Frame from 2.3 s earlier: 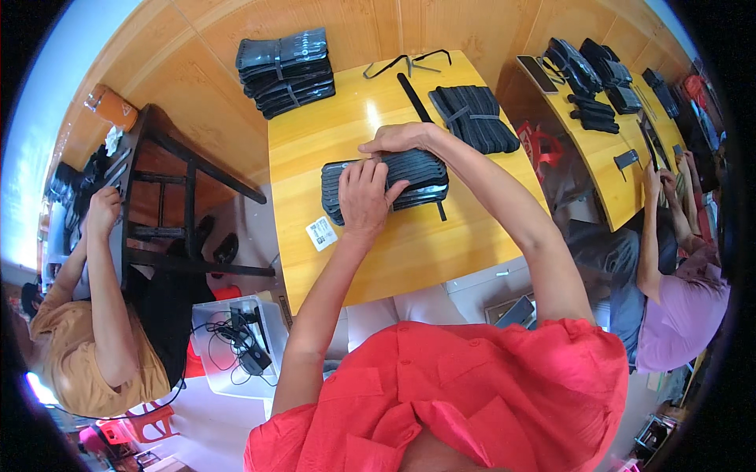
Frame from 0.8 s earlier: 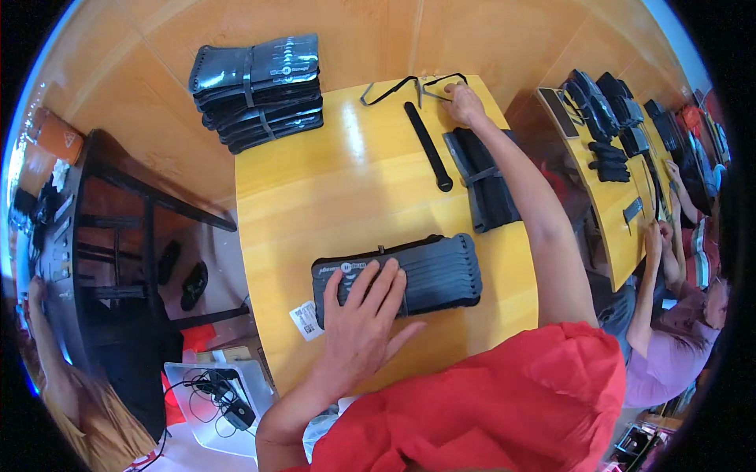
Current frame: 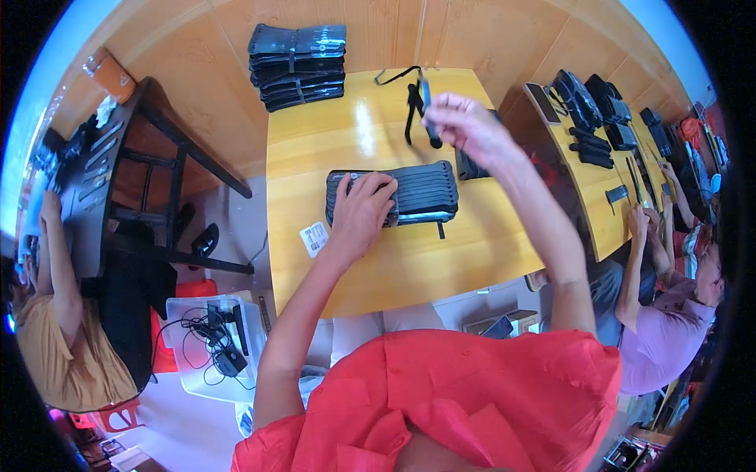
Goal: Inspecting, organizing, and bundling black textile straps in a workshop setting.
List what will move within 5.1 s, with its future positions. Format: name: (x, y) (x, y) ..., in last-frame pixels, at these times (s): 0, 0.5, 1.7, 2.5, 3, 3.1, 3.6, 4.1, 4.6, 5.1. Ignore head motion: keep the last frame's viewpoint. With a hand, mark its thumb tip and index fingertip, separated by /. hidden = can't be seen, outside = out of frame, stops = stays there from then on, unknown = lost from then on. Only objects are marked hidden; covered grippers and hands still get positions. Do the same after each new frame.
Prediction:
stack of glossy black straps: (393, 196) (393, 196) (393, 196) (392, 197) (393, 198) (392, 199) (393, 202) (395, 236) (394, 259) (402, 262)
thin grey tie band: (419, 100) (408, 168) (397, 213) (398, 217) (402, 215) (402, 216) (399, 212) (403, 247) (416, 300) (417, 302)
left hand: (387, 203)/(394, 184) (384, 195)/(391, 183) (392, 201)/(389, 186) (394, 206)/(378, 164) (368, 195)/(337, 159) (347, 186)/(316, 167) (345, 187)/(340, 180) (356, 272)/(342, 191) (365, 296)/(351, 228) (392, 304)/(381, 228)
right hand: (429, 108)/(430, 110) (405, 152)/(411, 151) (399, 196)/(403, 190) (395, 183)/(405, 172) (395, 187)/(399, 180) (395, 187)/(398, 180) (400, 196)/(399, 182) (420, 262)/(404, 192) (426, 281)/(415, 219) (427, 290)/(416, 230)

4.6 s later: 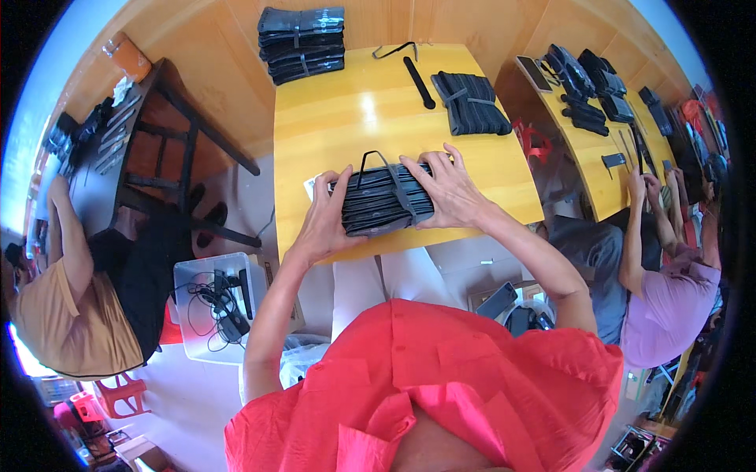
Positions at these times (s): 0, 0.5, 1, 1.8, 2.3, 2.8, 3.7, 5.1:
stack of glossy black straps: (390, 198) (399, 204) (404, 204) (404, 206) (405, 208) (404, 208) (408, 211) (412, 205)
thin grey tie band: (400, 194) (401, 199) (401, 200) (406, 200) (410, 207) (411, 205) (415, 214) (407, 183)
left hand: (363, 238)/(348, 168) (391, 248)/(377, 170) (394, 237)/(382, 174) (393, 232)/(387, 180) (394, 233)/(391, 169) (395, 234)/(394, 177) (397, 235)/(398, 180) (396, 233)/(402, 180)
right hand: (422, 224)/(407, 159) (424, 234)/(410, 172) (409, 198)/(410, 157) (397, 171)/(403, 179) (397, 181)/(398, 195) (414, 186)/(411, 202) (401, 189)/(416, 202) (388, 121)/(390, 128)

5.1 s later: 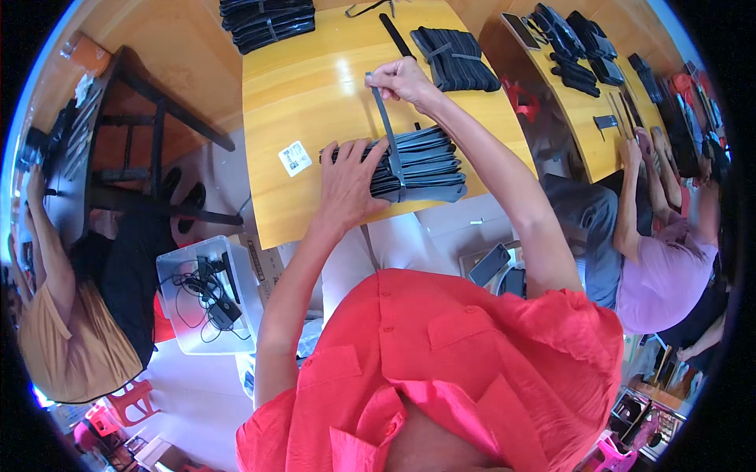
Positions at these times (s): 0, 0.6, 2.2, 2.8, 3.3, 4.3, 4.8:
stack of glossy black straps: (398, 168) (397, 169) (399, 205) (411, 182) (353, 159) (359, 92) outside
thin grey tie band: (391, 144) (395, 165) (401, 199) (397, 192) (360, 163) (359, 88) outside
left hand: (382, 199)/(385, 142) (388, 206)/(383, 141) (387, 222)/(400, 205) (403, 216)/(385, 159) (360, 188)/(363, 158) (286, 185)/(284, 169) (259, 177)/(253, 170)
right hand: (366, 79)/(368, 86) (368, 124)/(375, 128) (390, 174)/(395, 171) (446, 112)/(418, 139) (426, 171)/(393, 120) (380, 104)/(370, 81) outside

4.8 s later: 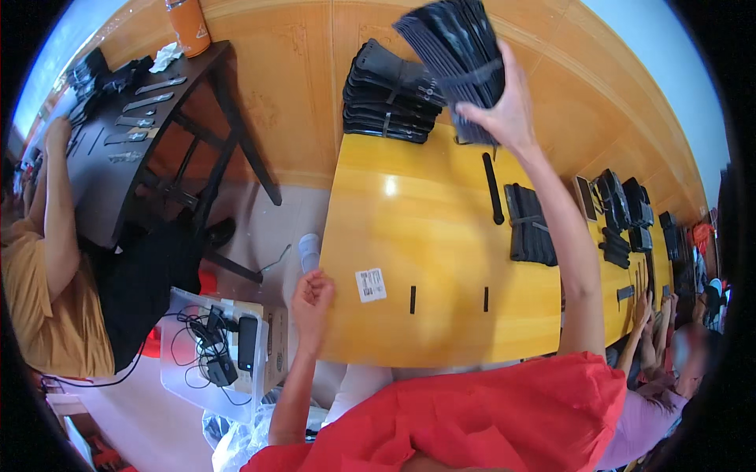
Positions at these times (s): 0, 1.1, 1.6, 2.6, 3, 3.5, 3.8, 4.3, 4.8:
stack of glossy black straps: (458, 61) (420, 48) (414, 52) (362, 271) (369, 177) (378, 143) (381, 135) (385, 137) (387, 136)
thin grey tie band: (468, 78) (422, 59) (413, 52) (370, 262) (360, 161) (378, 131) (381, 125) (382, 142) (389, 145)
left hand: (327, 284)/(320, 272) (341, 294)/(335, 287) (340, 298)/(334, 290) (314, 263)/(359, 246) (346, 159)/(370, 153) (373, 126)/(370, 157) (373, 126)/(376, 135) (369, 129)/(367, 146) (304, 286)/(313, 282)
right hand: (466, 102)/(498, 46) (435, 73)/(421, 27) (419, 61)/(426, 15) (478, 243)/(470, 231) (457, 283)/(459, 267) (451, 307)/(451, 297) (455, 317)/(456, 308) (463, 336)/(463, 330) (512, 275)/(525, 261)

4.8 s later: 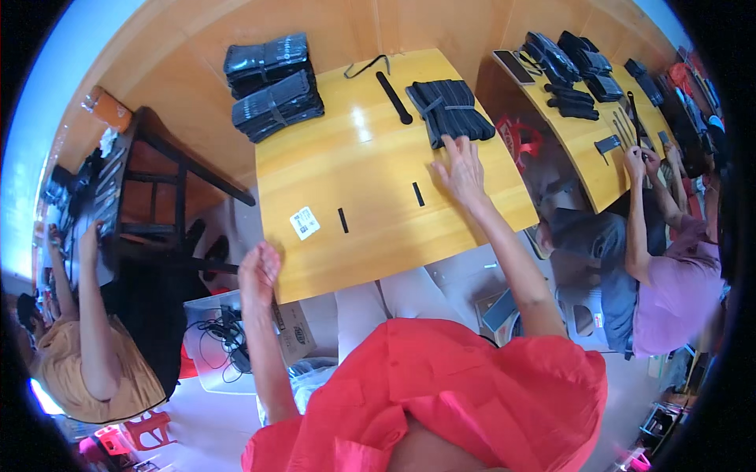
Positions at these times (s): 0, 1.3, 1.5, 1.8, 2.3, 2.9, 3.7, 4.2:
single black strap: (393, 98) (393, 98) (393, 98) (393, 98) (393, 114) stops
single black strap: hidden (430, 151) (415, 121) (413, 130) (419, 145) (404, 159) (399, 159) (413, 163)
left hand: (254, 247)/(263, 242) (434, 135)/(437, 142) (426, 129)/(428, 140) (418, 121)/(424, 137) (414, 135)/(427, 142) (404, 150)/(412, 159) (410, 132)/(404, 144) (415, 134)/(407, 143)
right hand: (439, 163)/(445, 144) (443, 136)/(449, 111) (433, 137)/(439, 110) (432, 137)/(431, 112) (438, 134)/(438, 110) (434, 140)/(434, 113) (431, 137)/(434, 109) (432, 131)/(444, 112)

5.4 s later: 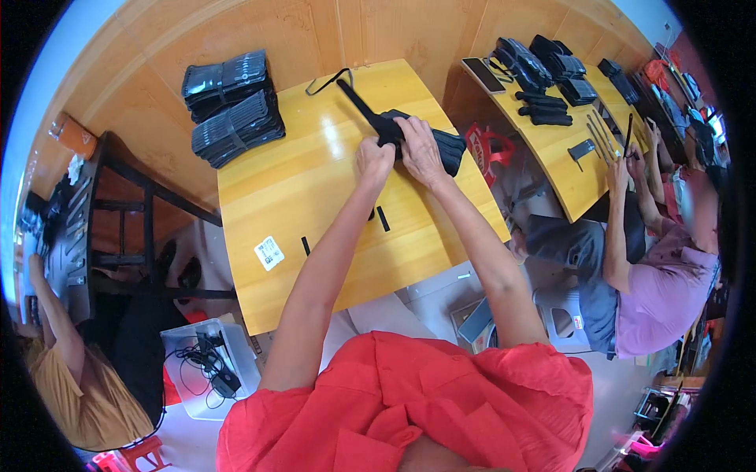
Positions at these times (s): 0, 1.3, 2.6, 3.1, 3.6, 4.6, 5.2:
tied bundle of matte black straps: (425, 144) (449, 153) (407, 161) (429, 205) (452, 293) (339, 315) (339, 315)
single black strap: (366, 111) (415, 78) (355, 58) (282, 81) (261, 115) (357, 249) (449, 261)
single black strap: (378, 175) (376, 157) (378, 145) (368, 118) (279, 232) (350, 333) (379, 330)
single black strap: hidden (474, 172) (487, 215) stops
left hand: (392, 144)/(382, 147) (399, 124)/(386, 118) (402, 97)/(395, 111) (335, 57)/(346, 73) (294, 151)/(289, 176) (379, 316)/(372, 324) (388, 330)/(383, 316)
right hand: (407, 140)/(399, 119) (416, 129)/(427, 132) (388, 157)/(395, 125) (446, 171)/(435, 166) (485, 266)/(477, 262) (359, 243)/(332, 235) (480, 246)/(446, 255)

